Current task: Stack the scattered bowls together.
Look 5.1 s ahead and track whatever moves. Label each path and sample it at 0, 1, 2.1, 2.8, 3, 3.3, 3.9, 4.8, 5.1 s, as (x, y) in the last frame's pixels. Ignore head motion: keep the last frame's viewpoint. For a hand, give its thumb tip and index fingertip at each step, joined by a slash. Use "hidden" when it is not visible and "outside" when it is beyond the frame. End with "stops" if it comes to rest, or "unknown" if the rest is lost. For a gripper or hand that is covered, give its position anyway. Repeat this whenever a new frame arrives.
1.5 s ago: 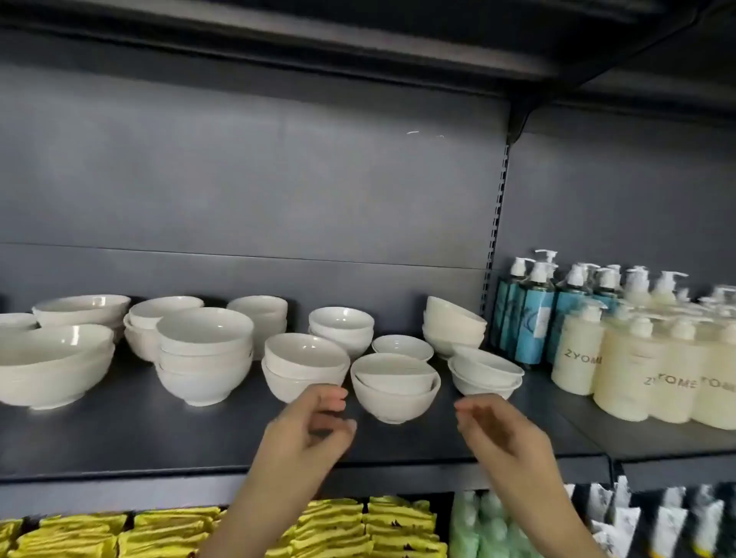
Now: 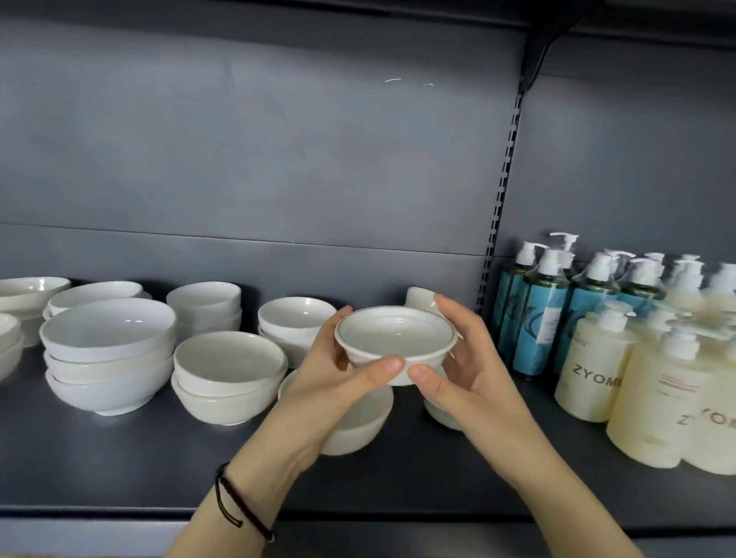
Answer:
small white dish: (397, 342) (480, 367) (495, 369) (493, 366) (492, 365) (491, 365) (489, 367) (490, 381) (483, 381)
stack of small white dishes: (442, 413) (442, 413) (483, 408) (481, 407) (480, 407) (480, 407) (476, 408) (488, 406) (481, 407)
small dark-rimmed dish: (371, 354) (371, 354) (371, 354) (371, 354) (381, 358) (385, 360) (382, 318) (484, 348) (481, 350)
left hand: (401, 370)/(367, 311) (498, 387)/(492, 354) (353, 340)/(336, 350) (358, 362)/(353, 332) (353, 361)/(344, 361) (358, 357)/(353, 356) (363, 301)/(354, 305) (443, 326)/(440, 336) (455, 326)/(451, 336)
right hand: (402, 373)/(422, 303) (487, 397)/(485, 329) (497, 408)/(488, 338) (495, 409)/(488, 338) (493, 409)/(489, 338) (491, 408)/(489, 335) (484, 419)/(495, 348) (521, 362)/(514, 324) (503, 368)/(504, 336)

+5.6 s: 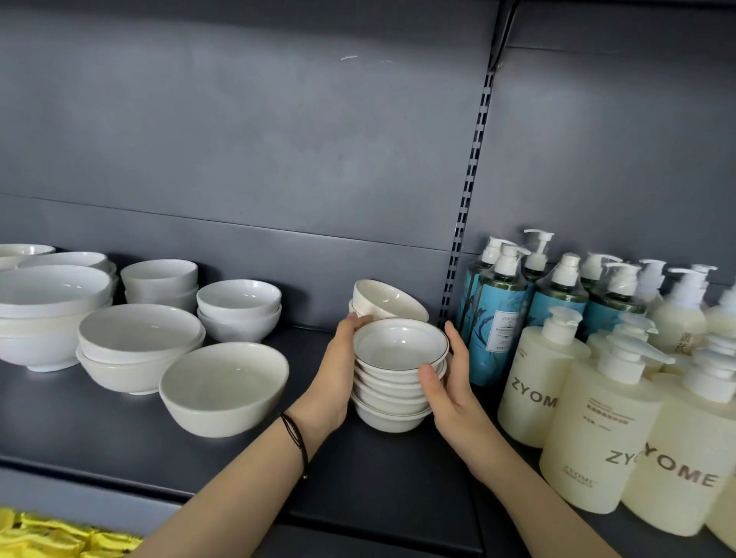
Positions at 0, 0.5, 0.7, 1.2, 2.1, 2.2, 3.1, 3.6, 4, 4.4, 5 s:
small white dish: (397, 384) (400, 383) (400, 382) (387, 373) (339, 358) (330, 355) (316, 340) stops
stack of small white dishes: (392, 413) (392, 412) (392, 411) (379, 404) (333, 386) (325, 382) (316, 367) stops
small dark-rimmed dish: (400, 350) (403, 350) (402, 350) (391, 347) (341, 332) (332, 329) (319, 316) stops
cream bowl: (224, 388) (224, 388) (224, 388) (224, 388) (215, 389) (212, 389) (239, 395) (245, 390) (301, 317) (385, 266) (391, 289)
left hand: (366, 317)/(394, 326) (355, 315)/(390, 326) (360, 320)/(380, 316) (235, 370)/(237, 339) (218, 434)/(181, 372) (216, 443)/(178, 374) (228, 445)/(210, 354) (245, 439)/(230, 363) (286, 340)/(258, 276) (381, 278)/(361, 249) (386, 301)/(389, 277)
right hand: (418, 367)/(443, 322) (381, 416)/(429, 337) (380, 412)/(443, 332) (377, 407)/(434, 330) (321, 404)/(386, 322) (312, 396)/(379, 320) (323, 363)/(323, 352) (262, 433)/(278, 358) (302, 346)/(353, 287) (390, 282)/(424, 239) (395, 305)/(425, 272)

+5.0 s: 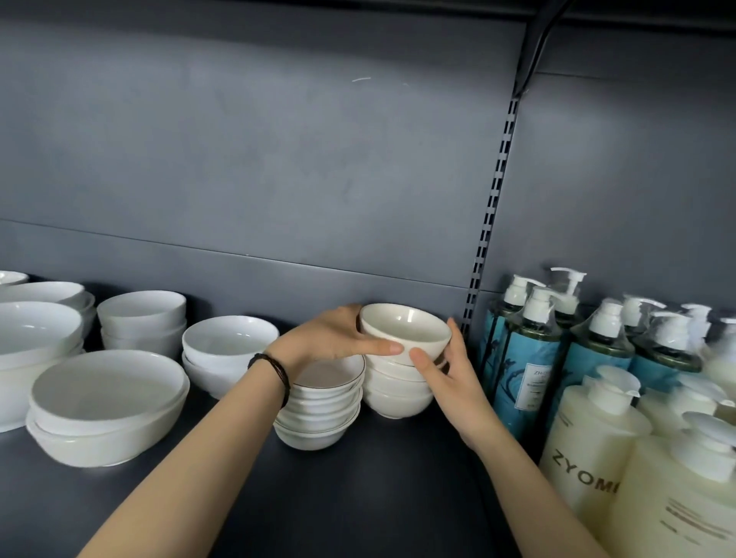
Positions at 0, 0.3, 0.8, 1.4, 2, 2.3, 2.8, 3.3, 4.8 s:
cream bowl: (107, 390) (107, 390) (107, 390) (107, 390) (107, 384) (101, 386) (96, 379) (102, 362) (409, 328)
cream bowl: (101, 443) (101, 443) (101, 443) (101, 443) (90, 443) (93, 442) (117, 424) stops
left hand: (401, 349)/(403, 320) (402, 364)/(397, 346) (291, 351)/(286, 344) (93, 436)/(86, 358) (88, 420)/(110, 358) (76, 425)/(100, 357) (60, 410)/(96, 347) (54, 393)/(98, 322) (419, 335)/(393, 319)
right hand: (410, 352)/(442, 312) (408, 360)/(435, 323) (412, 376)/(409, 361) (127, 455)/(139, 398) (96, 427)/(137, 376) (95, 430)/(142, 370) (93, 415)/(148, 359) (107, 395)/(176, 332) (415, 340)/(441, 304)

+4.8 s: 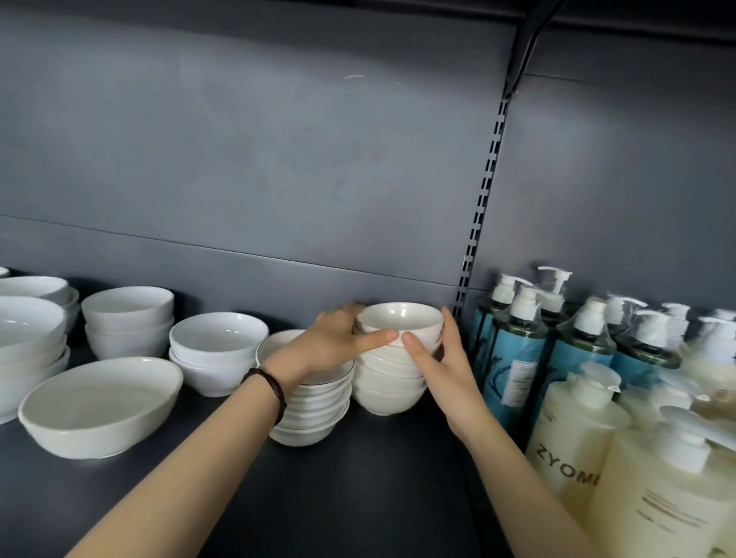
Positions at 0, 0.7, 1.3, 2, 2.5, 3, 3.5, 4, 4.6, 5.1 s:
cream bowl: (101, 406) (101, 406) (101, 406) (99, 402) (102, 385) (156, 301) (366, 278) (398, 306) (402, 313) (405, 310)
left hand: (408, 332)/(383, 316) (363, 327)/(356, 328) (136, 391)/(149, 382) (40, 437)/(91, 372) (71, 441)/(66, 357) (120, 319)/(139, 272) (344, 283)/(349, 264) (387, 315)/(391, 297) (390, 325)/(382, 289) (385, 348)/(382, 292)
right hand: (405, 337)/(430, 302) (410, 346)/(438, 323) (154, 405)/(168, 372) (63, 451)/(180, 347) (64, 453)/(183, 349) (124, 342)/(247, 274) (337, 297)/(409, 247) (384, 325)/(415, 288) (391, 324)/(439, 289) (390, 338)/(430, 310)

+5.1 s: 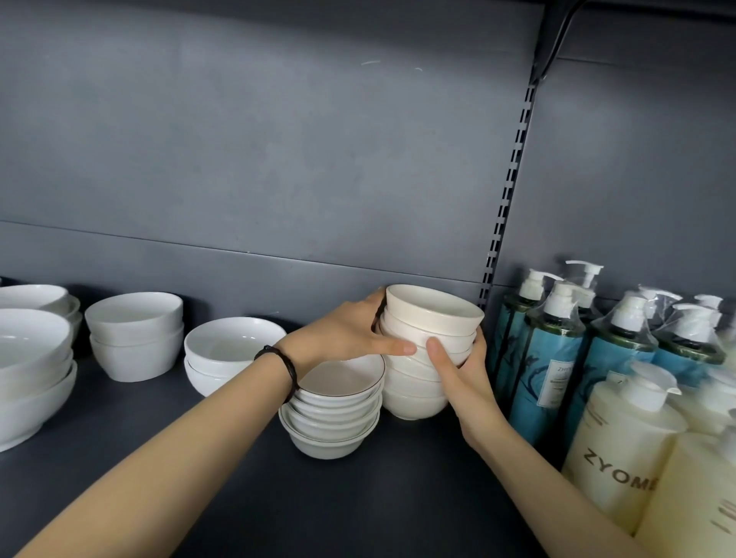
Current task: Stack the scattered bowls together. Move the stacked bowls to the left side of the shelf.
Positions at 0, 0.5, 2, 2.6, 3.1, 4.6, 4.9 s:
small white dish: (335, 406) (335, 406) (333, 402) (371, 430) stops
stack of small white dishes: (329, 438) (329, 438) (330, 436) (365, 471) stops
small dark-rimmed dish: (340, 379) (340, 379) (336, 371) (375, 397) stops
stack of two white bowls: (229, 352) (229, 352) (229, 352) (229, 352) (229, 352) (217, 370) (218, 371)
left hand: (417, 352)/(406, 292) (408, 356)/(380, 353) (302, 448)/(306, 399) (329, 472)/(342, 424) (147, 454)/(136, 439) (152, 417)/(173, 397) outside
right hand: (423, 342)/(457, 309) (420, 344)/(445, 307) (323, 461)/(368, 376) (354, 482)/(406, 407) (209, 514)/(227, 477) (188, 400)/(255, 358) (195, 397)/(256, 360)

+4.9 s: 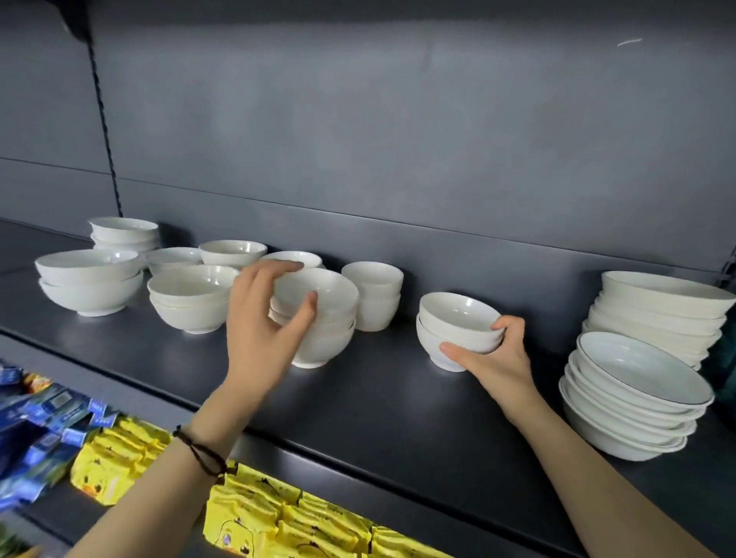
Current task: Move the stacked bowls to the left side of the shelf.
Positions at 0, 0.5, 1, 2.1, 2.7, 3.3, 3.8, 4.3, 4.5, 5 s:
stack of two white bowls: (459, 330) (460, 330) (479, 292) (444, 285) (447, 289) (438, 283) (438, 283) (438, 283) (443, 281) (469, 281)
stack of three white bowls: (315, 316) (313, 316) (383, 331) (426, 339) (429, 342) (427, 340) (427, 340) (429, 341) (437, 338) (457, 336)
left hand: (314, 292)/(302, 267) (326, 324)/(287, 282) (392, 342)/(351, 280) (434, 328)/(417, 289) (415, 281)/(402, 265) (403, 280)/(412, 276) (410, 281)/(415, 273) (427, 302)/(409, 271) (434, 300)/(416, 274) (458, 299)/(445, 277)
right hand: (443, 349)/(487, 325) (442, 343)/(489, 324) (460, 305)/(513, 291) (423, 306)/(477, 281) (439, 300)/(488, 268) (426, 304)/(473, 273) (421, 342)/(470, 274) (444, 312)/(454, 279) (447, 301)/(461, 272) (460, 298)/(499, 271)

